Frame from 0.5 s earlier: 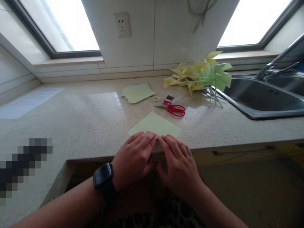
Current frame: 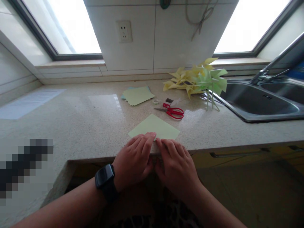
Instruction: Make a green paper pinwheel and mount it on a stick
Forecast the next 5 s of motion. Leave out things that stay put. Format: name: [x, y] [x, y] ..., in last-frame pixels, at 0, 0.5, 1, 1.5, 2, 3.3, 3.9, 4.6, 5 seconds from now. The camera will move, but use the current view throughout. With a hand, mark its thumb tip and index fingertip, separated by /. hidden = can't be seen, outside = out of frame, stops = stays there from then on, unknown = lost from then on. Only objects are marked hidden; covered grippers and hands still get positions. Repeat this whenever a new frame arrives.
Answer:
left hand: [150, 158]/[156, 137] [152, 157]/[157, 139] [151, 156]/[156, 141] [152, 155]/[156, 139] [150, 157]/[156, 139] [151, 154]/[149, 135] [151, 156]/[150, 133] [148, 154]/[151, 139] [148, 153]/[151, 137]
right hand: [159, 157]/[157, 140] [158, 155]/[156, 141] [160, 154]/[157, 140] [160, 154]/[156, 137] [161, 154]/[159, 138] [159, 155]/[160, 133] [158, 156]/[162, 134] [167, 155]/[163, 142] [167, 154]/[163, 139]

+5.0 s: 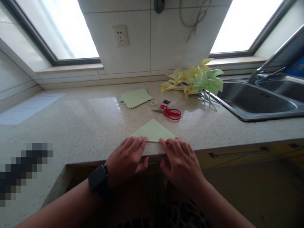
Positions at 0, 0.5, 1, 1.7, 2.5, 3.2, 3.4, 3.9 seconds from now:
left hand: [145, 155]/[149, 139] [145, 156]/[149, 138] [146, 156]/[149, 137] [147, 156]/[150, 138] [147, 157]/[151, 141] [148, 158]/[152, 138] [150, 158]/[153, 140] [153, 157]/[154, 145]
right hand: [164, 155]/[160, 140] [163, 156]/[160, 138] [162, 156]/[160, 137] [162, 156]/[160, 140] [162, 158]/[159, 145] [163, 155]/[159, 141] [164, 155]/[159, 142] [164, 152]/[160, 147]

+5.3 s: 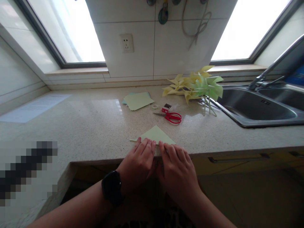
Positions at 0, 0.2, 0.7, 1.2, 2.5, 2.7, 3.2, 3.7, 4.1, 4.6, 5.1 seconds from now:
light green paper sheet (rolled into a stick): [156, 136] [156, 136] [157, 136] [156, 135] [156, 133] [156, 133] [156, 133] [157, 136] [159, 144] [166, 161] [170, 173]
left hand: [154, 159]/[156, 144] [153, 158]/[156, 143] [153, 159]/[156, 141] [152, 159]/[155, 142] [153, 159]/[155, 138] [153, 159]/[156, 138] [154, 159]/[156, 136] [154, 159]/[156, 140] [155, 158]/[155, 150] [153, 166]/[155, 169] [170, 185]/[164, 182]
right hand: [160, 159]/[159, 143] [161, 159]/[160, 143] [161, 159]/[161, 141] [162, 159]/[161, 142] [161, 158]/[162, 139] [160, 157]/[162, 139] [160, 157]/[162, 136] [165, 158]/[162, 142] [171, 155]/[161, 152] [181, 164]/[177, 153] [166, 176]/[166, 171]

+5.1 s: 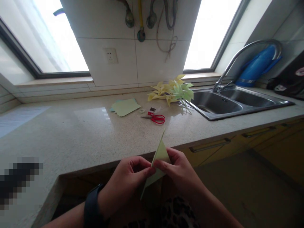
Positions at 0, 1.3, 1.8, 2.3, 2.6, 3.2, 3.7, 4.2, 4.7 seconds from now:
left hand: [158, 171]/[154, 172] [153, 162]/[151, 165] [157, 169]/[154, 172] [158, 173]/[157, 173] [158, 174]/[161, 173] [159, 174]/[159, 172] [160, 174]/[162, 176] [160, 179]/[161, 172] [161, 177]/[162, 179]
right hand: [154, 163]/[155, 161] [169, 141]/[164, 137] [150, 164]/[151, 164] [150, 160]/[155, 165] [150, 161]/[155, 165] [151, 159]/[152, 162] [151, 161]/[152, 160] [153, 158]/[154, 162] [153, 158]/[155, 159]

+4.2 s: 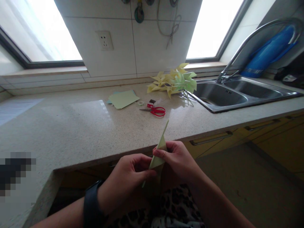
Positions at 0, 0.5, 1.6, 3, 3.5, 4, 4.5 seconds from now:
light green paper sheet (rolled into a stick): [158, 156] [159, 155] [160, 152] [156, 149] [156, 149] [157, 151] [150, 152]
left hand: [159, 174]/[160, 166] [160, 172]/[161, 173] [160, 169]/[159, 172] [156, 168]/[154, 164] [155, 165]/[158, 162] [158, 167]/[158, 172] [153, 161]/[152, 161]
right hand: [152, 152]/[153, 156] [152, 152]/[154, 153] [156, 149]/[157, 150] [154, 148]/[154, 150] [154, 148]/[153, 148] [155, 148]/[155, 149] [147, 153]/[148, 156]

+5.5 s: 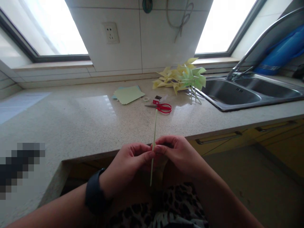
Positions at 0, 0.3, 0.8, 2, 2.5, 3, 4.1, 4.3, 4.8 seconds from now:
light green paper sheet (rolled into a stick): [153, 149] [151, 145] [151, 145] [139, 130] [137, 110] [137, 90] [141, 99] stops
left hand: [158, 153]/[158, 156] [155, 148]/[154, 151] [155, 148]/[155, 152] [142, 131]/[141, 135] [140, 111]/[139, 116] [141, 93]/[141, 97] [144, 101]/[144, 104] stops
right hand: [152, 148]/[151, 149] [157, 137]/[152, 139] [147, 143]/[150, 147] [162, 96]/[161, 97] [144, 100]/[144, 97] [151, 96]/[151, 99] [148, 105]/[154, 104] stops

